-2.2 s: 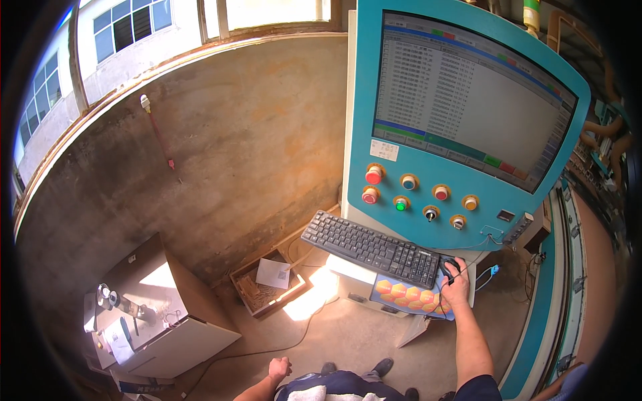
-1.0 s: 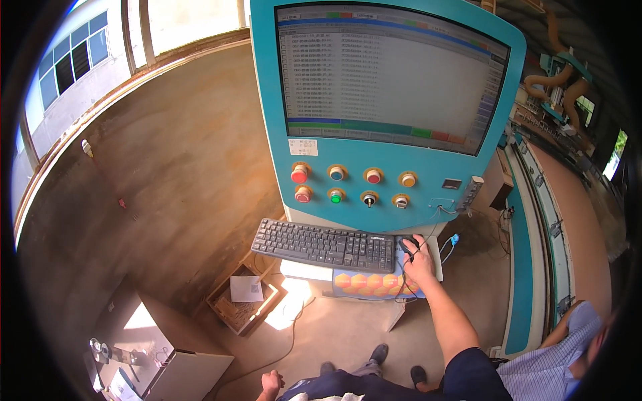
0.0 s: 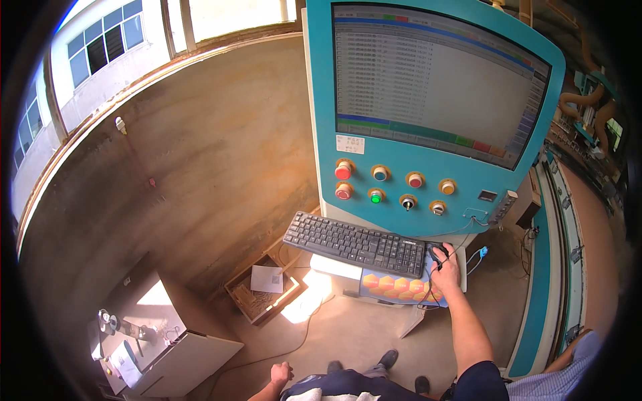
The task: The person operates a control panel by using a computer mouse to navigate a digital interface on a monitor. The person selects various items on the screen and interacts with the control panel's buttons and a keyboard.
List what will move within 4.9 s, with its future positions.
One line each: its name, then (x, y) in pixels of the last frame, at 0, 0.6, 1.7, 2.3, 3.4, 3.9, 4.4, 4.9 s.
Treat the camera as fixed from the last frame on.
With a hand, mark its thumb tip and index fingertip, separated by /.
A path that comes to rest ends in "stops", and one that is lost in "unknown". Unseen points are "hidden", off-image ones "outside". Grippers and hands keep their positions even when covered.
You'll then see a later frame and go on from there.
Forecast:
left hand: (285, 364)/(292, 371) (287, 365)/(293, 371) (287, 364)/(294, 371) (288, 363)/(295, 369) (401, 344)/(398, 343) (298, 263)/(305, 268) (303, 259)/(315, 257) (307, 260)/(318, 264)

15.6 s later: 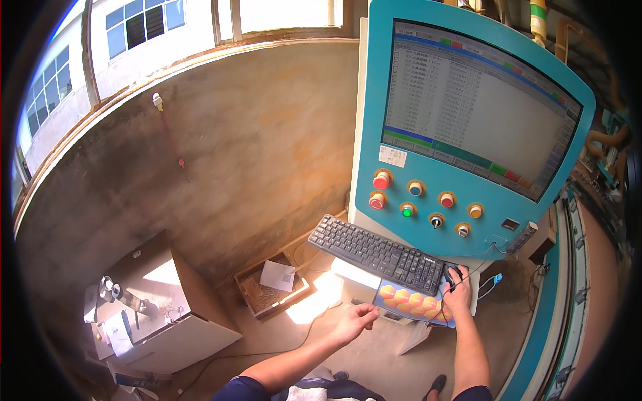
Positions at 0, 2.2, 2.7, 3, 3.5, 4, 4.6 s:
left hand: (376, 313)/(378, 316) outside outside outside/(422, 397) outside outside outside

